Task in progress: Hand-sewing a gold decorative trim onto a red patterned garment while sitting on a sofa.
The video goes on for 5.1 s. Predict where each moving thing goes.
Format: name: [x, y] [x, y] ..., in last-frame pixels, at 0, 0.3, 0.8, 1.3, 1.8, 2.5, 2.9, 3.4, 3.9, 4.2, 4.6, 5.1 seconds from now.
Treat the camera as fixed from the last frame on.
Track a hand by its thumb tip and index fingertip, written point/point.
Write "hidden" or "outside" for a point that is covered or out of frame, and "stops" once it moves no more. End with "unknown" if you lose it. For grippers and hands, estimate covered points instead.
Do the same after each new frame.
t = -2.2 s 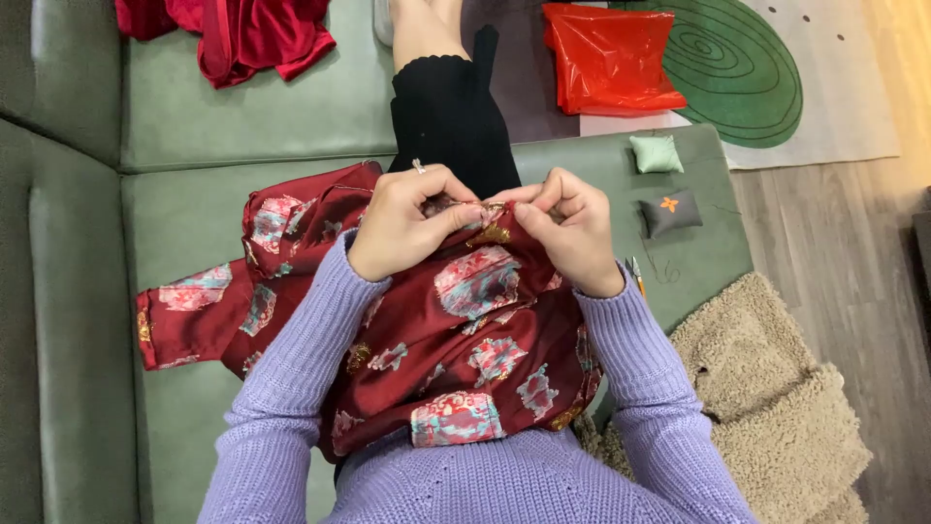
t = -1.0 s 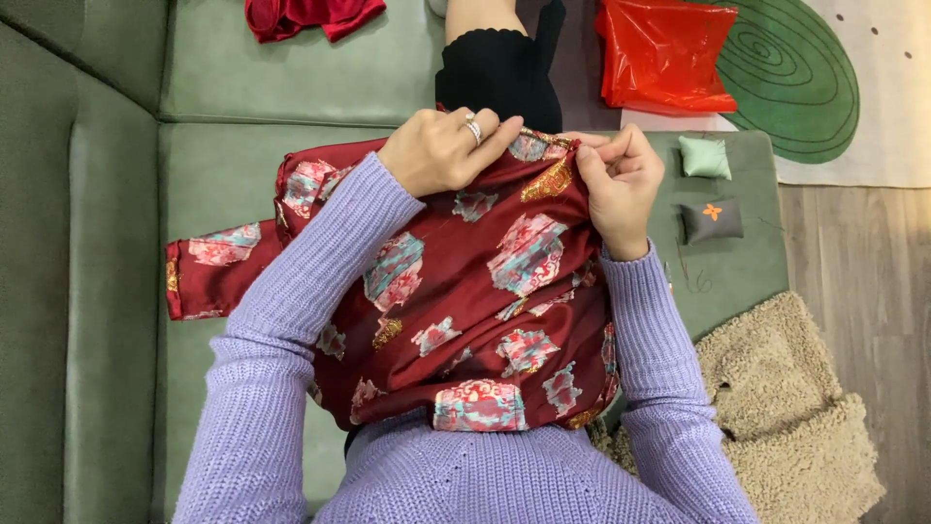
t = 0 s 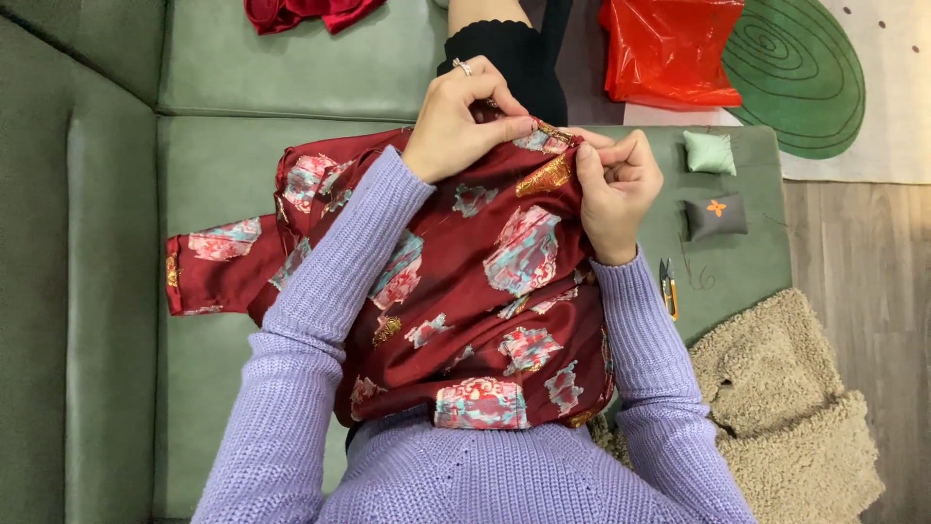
red patterned satin garment: [444, 284] [443, 286] [454, 293] [465, 300] [465, 299] [453, 283] [446, 282] [446, 284] [448, 283] [449, 284] [447, 282] [460, 287]
left hand: [536, 123]/[521, 120] [538, 126]/[537, 101] [551, 169]/[545, 165] [535, 188]/[526, 185] [534, 180]/[541, 168] [496, 125]/[509, 114] [494, 126]/[508, 113] [518, 143]/[520, 115] [497, 112]/[517, 116] [503, 115]/[516, 117] [521, 116]/[509, 127] [533, 120]/[543, 135]
right hand: [584, 141]/[599, 166] [579, 143]/[589, 163] [563, 162]/[577, 188] [568, 188]/[583, 201] [572, 182]/[589, 197] [580, 141]/[597, 156] [582, 141]/[602, 155] [585, 138]/[606, 151] [586, 139]/[605, 155] [584, 139]/[604, 155] [587, 138]/[608, 156] [574, 145]/[591, 161]

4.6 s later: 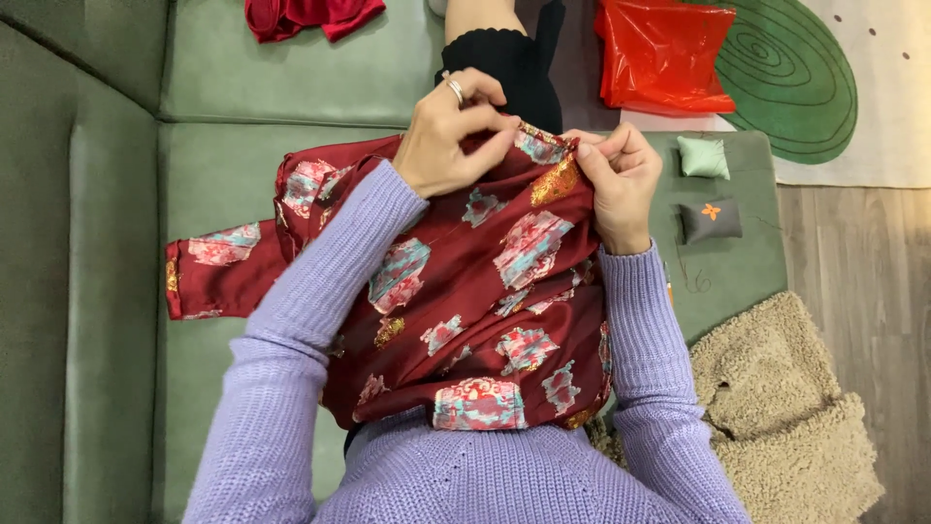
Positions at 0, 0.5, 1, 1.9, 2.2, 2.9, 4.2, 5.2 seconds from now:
red patterned satin garment: [444, 284] [456, 288] [450, 285] [452, 296] [462, 299] stops
left hand: [514, 121]/[503, 131] [526, 124]/[537, 139] [538, 141]/[530, 151] [533, 183]/[536, 187] [535, 185]/[539, 188] [530, 189]/[525, 192] [530, 210]/[526, 213] [540, 199]/[536, 204]
right hand: [580, 142]/[601, 160] [567, 149]/[584, 164] [589, 163]/[607, 176] [560, 187]/[575, 210] [577, 193]/[588, 209] [586, 199]/[601, 216] [571, 212]/[585, 224] [563, 213]/[542, 207]

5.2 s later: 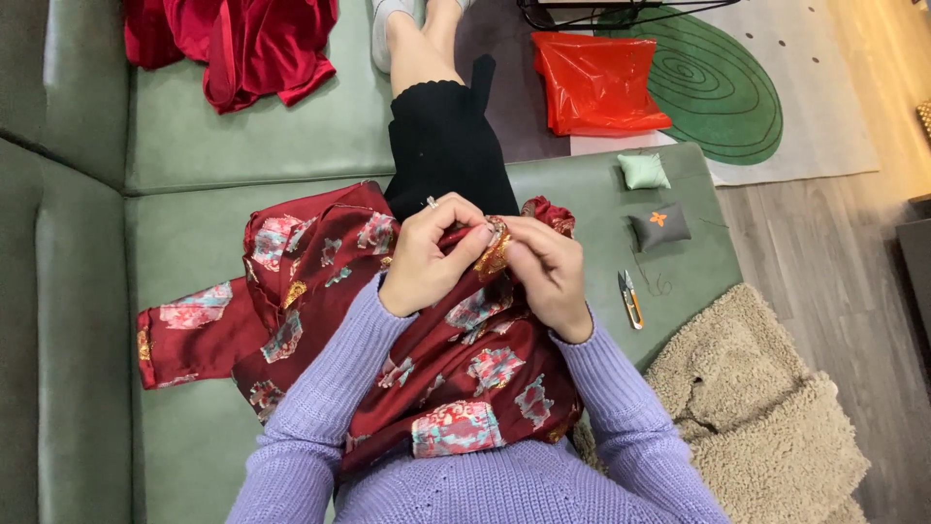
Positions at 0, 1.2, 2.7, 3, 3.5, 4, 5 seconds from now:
red patterned satin garment: [425, 335] [433, 353] [414, 338] [415, 336] [414, 320] stops
sewing needle with thread: hidden [515, 247] [551, 320] [523, 259] [486, 178] [494, 179] hidden
left hand: [487, 228]/[484, 233] [484, 235]/[480, 250] [448, 213]/[446, 233] [466, 209]/[465, 218] [475, 189]/[472, 174] [459, 207]/[462, 174] [451, 183]/[459, 184]
right hand: [509, 237]/[490, 235] [544, 259]/[536, 263] [576, 353]/[580, 352] [551, 269]/[548, 267] [493, 183]/[492, 187] [499, 168]/[497, 171] [483, 186]/[484, 182]

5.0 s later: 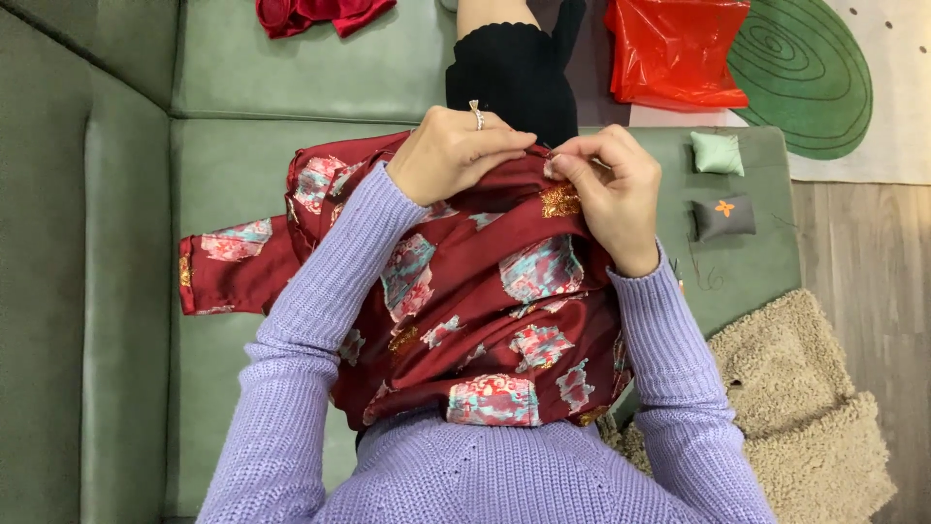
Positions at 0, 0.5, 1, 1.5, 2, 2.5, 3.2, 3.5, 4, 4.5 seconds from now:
left hand: [520, 143]/[529, 146] [527, 148]/[527, 139] [523, 157]/[535, 142] [515, 162]/[534, 164] [513, 157]/[529, 160] [521, 152]/[534, 153] [519, 163]/[526, 144] [520, 159]/[529, 140] [506, 162]/[528, 139] [496, 155]/[519, 136]
right hand: [555, 151]/[558, 147] [559, 165]/[551, 159] stops

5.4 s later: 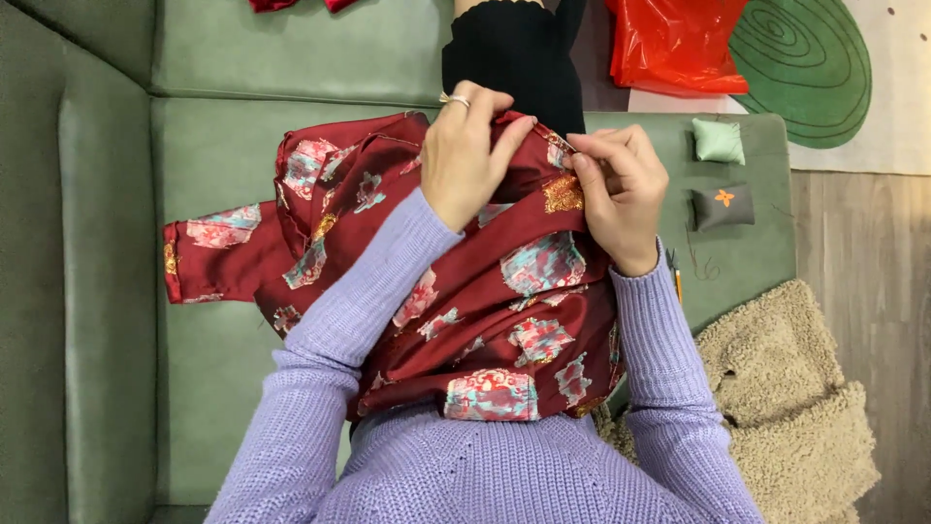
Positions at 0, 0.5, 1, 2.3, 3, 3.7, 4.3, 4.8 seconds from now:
red patterned satin garment: [447, 277] [450, 273] [452, 273] [450, 277] [453, 279] [476, 287] [474, 285] [465, 279]
sewing needle with thread: hidden hidden hidden hidden hidden hidden [551, 208] [685, 199]
left hand: [527, 119]/[505, 108] [531, 114]/[515, 121] [533, 117]/[507, 122] [510, 118]/[503, 72] [522, 136]/[513, 90] [527, 154]/[512, 131] [479, 132]/[489, 137] [470, 121]/[480, 127]
right hand: [579, 148]/[575, 137] [579, 149]/[566, 144] [565, 142]/[555, 142] [551, 131]/[541, 138] [536, 140]/[556, 145] [543, 154]/[538, 154] [592, 198]/[586, 207] [786, 247]/[780, 265]

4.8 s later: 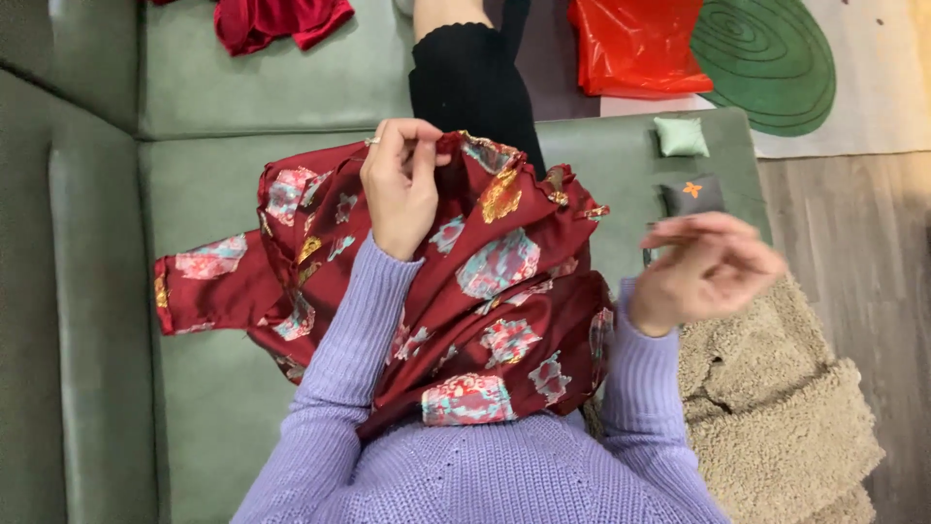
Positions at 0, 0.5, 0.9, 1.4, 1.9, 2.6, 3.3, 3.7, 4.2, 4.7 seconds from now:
red patterned satin garment: [436, 284] [450, 285] [446, 280] [447, 295] [429, 280] [423, 274] [408, 272] [412, 267] [410, 268] [419, 272]
sewing needle with thread: [646, 191] [720, 182] hidden hidden hidden hidden hidden hidden hidden hidden
left hand: [426, 135]/[436, 139] [467, 157]/[463, 135] [461, 147]/[462, 146] [487, 174]/[486, 171] [385, 129]/[374, 79] [368, 122]/[333, 69] [238, 117]/[193, 92] [283, 149]/[214, 84] [248, 114]/[193, 78] [204, 118]/[172, 79]
right hand: [728, 224]/[722, 241] [735, 191]/[733, 182] [707, 195]/[709, 198] [523, 228]/[526, 217] [660, 178]/[595, 199] [639, 193]/[612, 204] [601, 209]/[611, 221] [616, 198]/[620, 210] [627, 193]/[612, 203] [613, 210]/[604, 209]

